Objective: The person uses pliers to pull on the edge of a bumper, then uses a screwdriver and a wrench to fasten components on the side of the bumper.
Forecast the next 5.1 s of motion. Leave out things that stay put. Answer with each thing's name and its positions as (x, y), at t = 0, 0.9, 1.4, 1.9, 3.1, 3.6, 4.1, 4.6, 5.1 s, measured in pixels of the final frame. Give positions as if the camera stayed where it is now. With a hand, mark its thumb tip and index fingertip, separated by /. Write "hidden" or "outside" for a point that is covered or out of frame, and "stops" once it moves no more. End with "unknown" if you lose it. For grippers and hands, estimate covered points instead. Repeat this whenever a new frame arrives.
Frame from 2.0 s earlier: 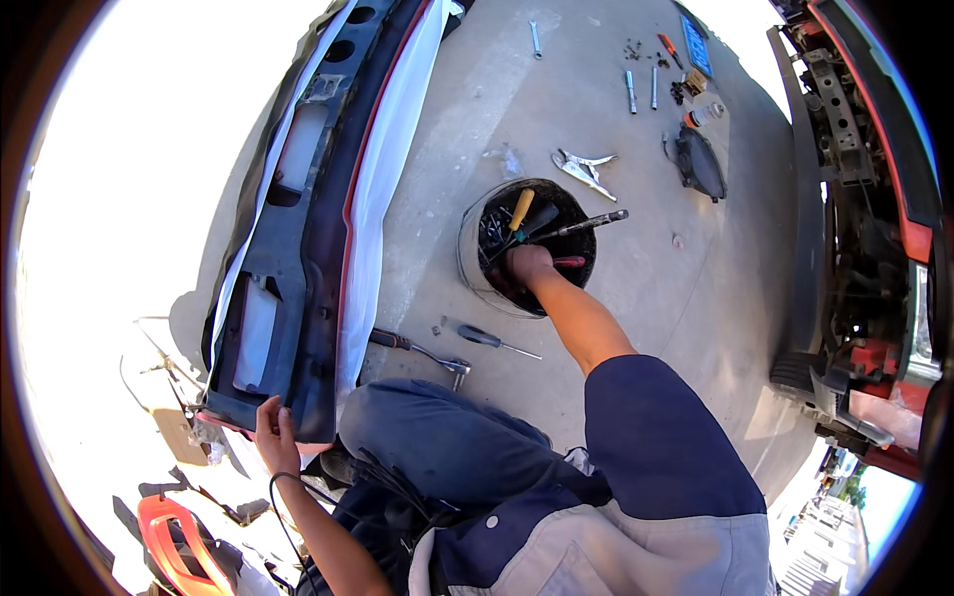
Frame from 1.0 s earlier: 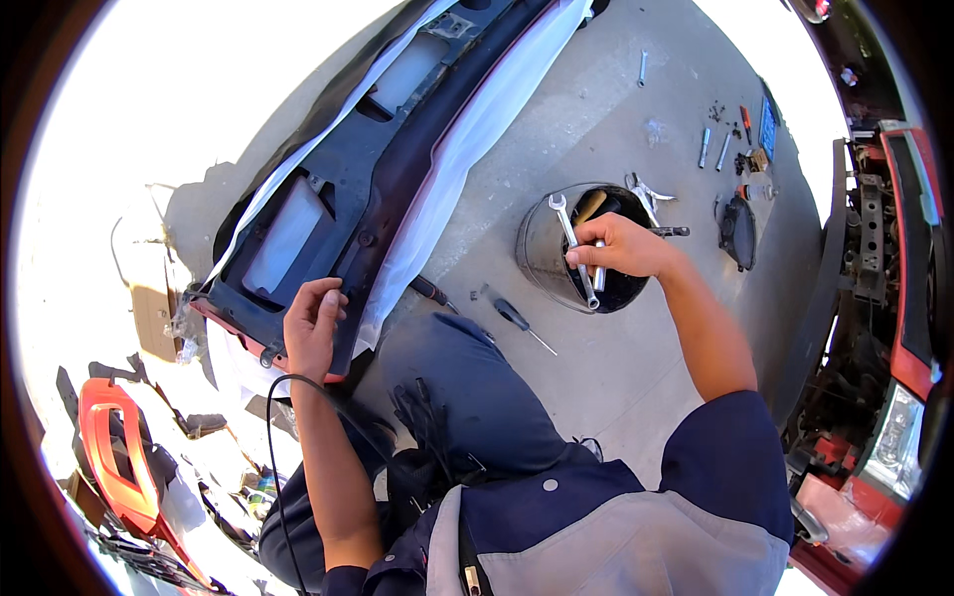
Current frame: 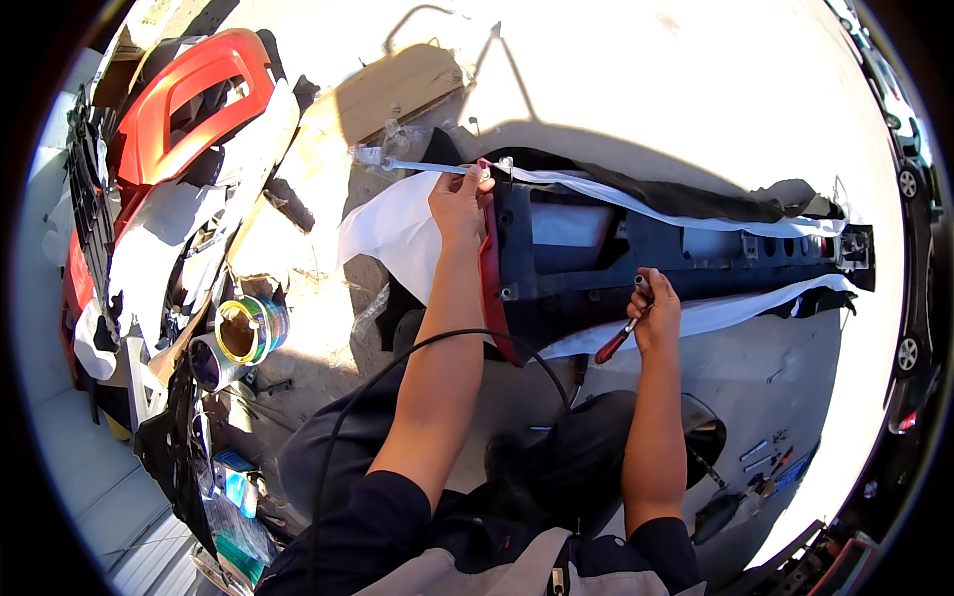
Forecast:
silver combination wrench: (428, 167) (463, 187) (458, 188) (419, 175) (437, 185) (459, 186) stops
red-handled ratchet with socket: (625, 331) (561, 215) (576, 208) (633, 461) hidden hidden hidden hidden hidden
gray-handled screwdriver: hidden hidden hidden hidden (720, 336) (571, 137) (540, 112) (530, 109) (539, 117)
left hand: (473, 165)/(475, 167) (487, 163)/(508, 162) (487, 163)/(508, 162) (443, 149)/(466, 151) (460, 162)/(481, 163) (482, 159)/(503, 164) stops
right hand: (654, 269)/(642, 270) (543, 163)/(540, 155) (557, 159)/(554, 154) (641, 422)/(641, 416) (729, 345)/(754, 330) (587, 129)/(614, 113) (550, 70)/(557, 70) (555, 90)/(561, 81) (566, 91)/(556, 72)

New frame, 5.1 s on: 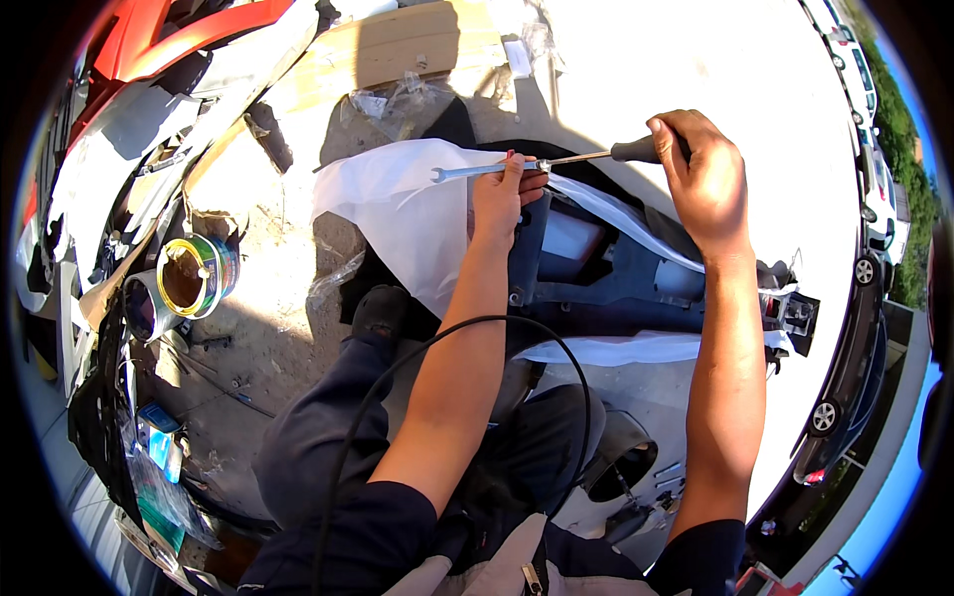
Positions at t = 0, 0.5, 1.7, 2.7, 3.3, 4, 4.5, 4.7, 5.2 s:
silver combination wrench: (481, 170) (485, 164) (511, 163) (512, 170) (509, 171) (508, 172) (509, 171) (509, 172) (489, 166)
gray-handled screwdriver: (629, 152) (632, 148) hidden hidden hidden (606, 251) stops
left hand: (518, 151)/(535, 160) (521, 151)/(535, 158) (547, 176)/(548, 166) (543, 177)/(547, 167) (542, 177)/(546, 164) (543, 178)/(546, 167) (544, 178)/(547, 168) (542, 177)/(546, 167) (527, 166)/(531, 158)
right hand: (661, 140)/(658, 117) (661, 136)/(661, 116) (555, 163)/(569, 169) (548, 162)/(563, 167) (546, 163)/(562, 161) (549, 165)/(563, 164) (553, 166)/(564, 160) (552, 166)/(564, 162) (566, 164)/(575, 156)

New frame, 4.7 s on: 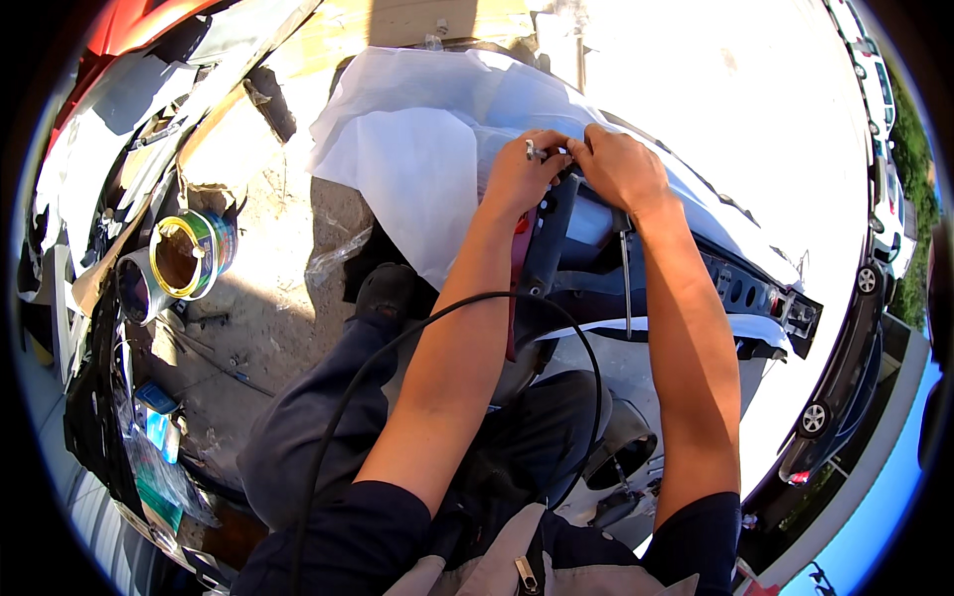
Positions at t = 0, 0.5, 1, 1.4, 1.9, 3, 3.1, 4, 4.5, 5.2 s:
silver combination wrench: (532, 150) (511, 143) (607, 250) (549, 369) (526, 361) hidden hidden hidden hidden hidden
gray-handled screwdriver: (623, 234) (628, 238) (625, 412) hidden hidden hidden hidden hidden hidden hidden
dark metal bumper reinforcement with cutouts: (614, 268) (614, 268) (614, 268) (614, 268) (614, 268) (668, 270) (667, 269) (664, 269) stops
left hand: (568, 159)/(573, 149) (552, 146)/(558, 138) (645, 284)/(636, 293) (537, 390)/(527, 385) (518, 379)/(513, 370) (492, 300)/(466, 231) (492, 301)/(465, 231) (488, 301)/(463, 230) (501, 308)/(477, 236) (499, 306)/(475, 234)
right hand: (581, 149)/(593, 145) (597, 149)/(605, 141) (627, 352)/(623, 356) (537, 408)/(533, 408) (528, 406)/(532, 404) (511, 251)/(523, 252) (511, 251)/(523, 252) (510, 255)/(526, 258) stops

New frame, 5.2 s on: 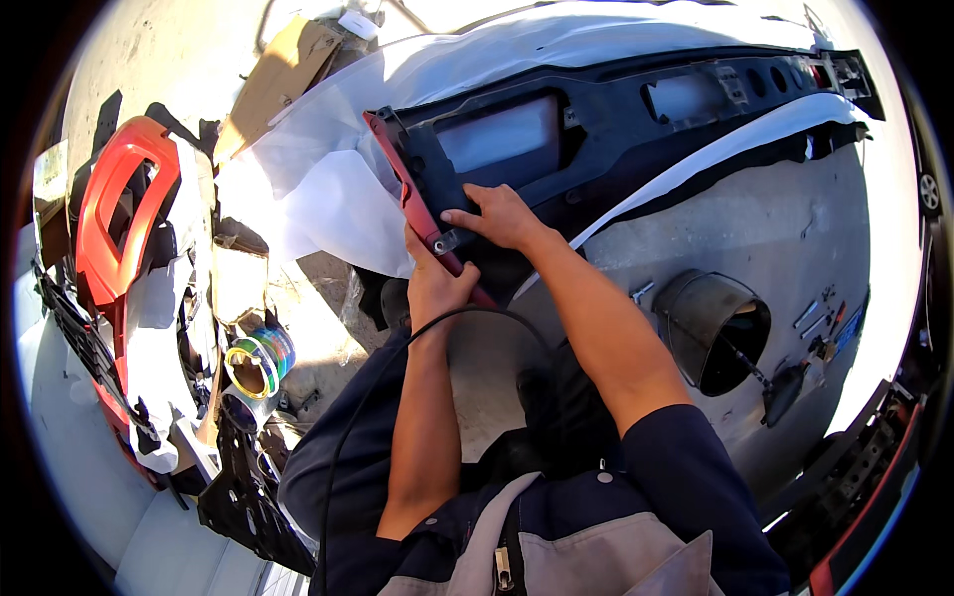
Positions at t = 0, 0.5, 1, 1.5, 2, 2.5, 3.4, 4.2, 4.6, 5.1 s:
red bumper cover with dark inner side: (604, 186) (606, 182) (602, 182) (646, 170) stops
left hand: (468, 263)/(403, 222) (458, 254)/(395, 220) (454, 242)/(396, 216) (449, 258)/(418, 200) (441, 271)/(428, 217) (438, 272)/(426, 213) (436, 256)/(424, 234) (435, 263)/(425, 238) (414, 242)/(404, 217) (431, 249)/(401, 219)
right hand: (442, 219)/(477, 208) (432, 179)/(451, 200) (481, 142)/(491, 154) (586, 108)/(601, 81) (580, 120)/(597, 87) (580, 120)/(598, 87) (595, 139)/(618, 116) (585, 195)/(594, 198) (577, 174)/(591, 190) (578, 146)/(579, 157)

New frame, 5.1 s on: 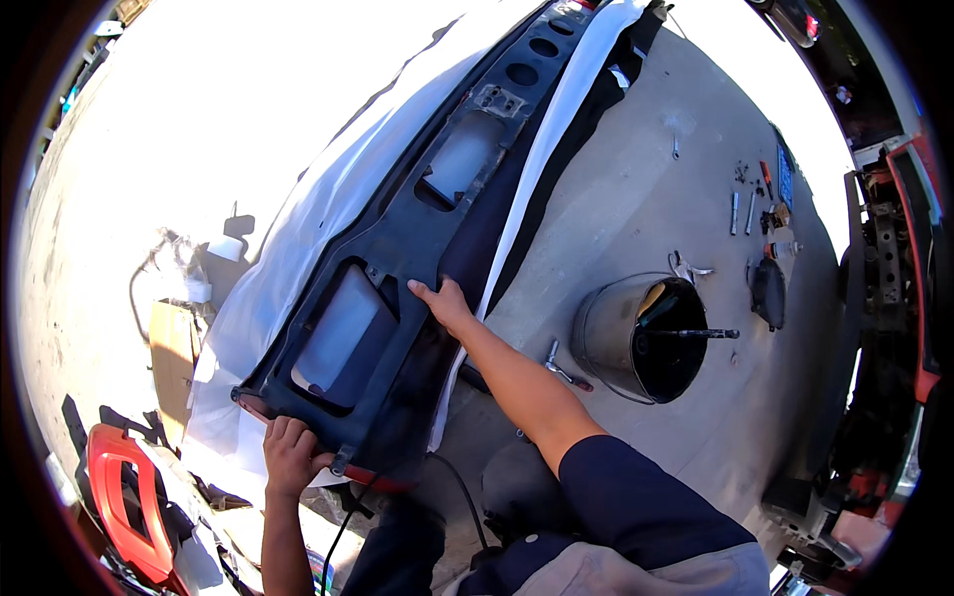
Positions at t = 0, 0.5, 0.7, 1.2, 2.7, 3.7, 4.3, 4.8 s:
dark metal bumper reinforcement with cutouts: (402, 238) (400, 239) (398, 238) (408, 236) (411, 238) (414, 245) (394, 220) (401, 232)
left hand: (342, 458)/(309, 446) (347, 457)/(312, 448) (346, 457)/(308, 447) (334, 455)/(302, 420) (302, 444)/(302, 430) (308, 459)/(288, 423) (255, 434)/(257, 419) (291, 432)/(280, 416)
right hand: (408, 282)/(424, 281) (419, 273)/(432, 279) (418, 270)/(428, 277) (419, 264)/(417, 277) (431, 265)/(428, 266) (438, 263)/(424, 261) (407, 283)/(407, 252) (409, 282)/(415, 260)

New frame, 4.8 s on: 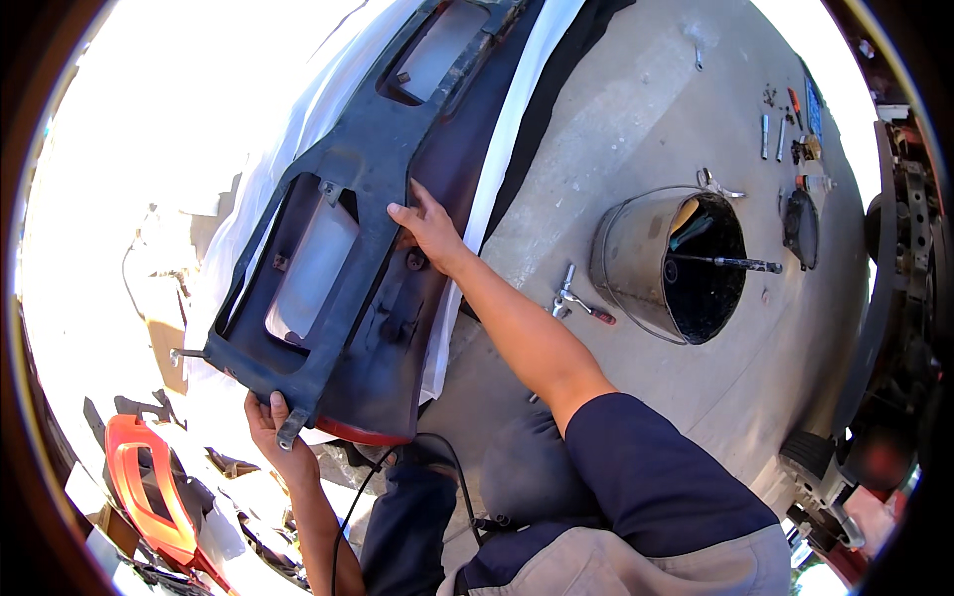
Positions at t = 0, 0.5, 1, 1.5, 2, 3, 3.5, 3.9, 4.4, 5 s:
dark metal bumper reinforcement with cutouts: (370, 146) (372, 149) (386, 146) (392, 146) (349, 171) (359, 175) (364, 166) (367, 170) (368, 179) (375, 171)
red bumper cover with dark inner side: (447, 179) (447, 179) (447, 179) (447, 179) (427, 213) (433, 224) (439, 222) (442, 220) (451, 232) (453, 226)
left hand: (271, 393)/(262, 375) (292, 397)/(272, 384) (310, 400)/(279, 384) (305, 392)/(268, 376) (311, 391)/(270, 371) (298, 396)/(278, 384) (335, 427)/(313, 406) (348, 437)/(324, 414) stops
right hand: (391, 204)/(402, 180) (400, 195)/(402, 177) (416, 187)/(417, 180) (419, 183)/(426, 176) (311, 367)/(327, 351) (340, 368)/(355, 354) (348, 367)/(359, 352) (350, 369)/(363, 354) (354, 369)/(364, 352) (357, 373)/(365, 356)

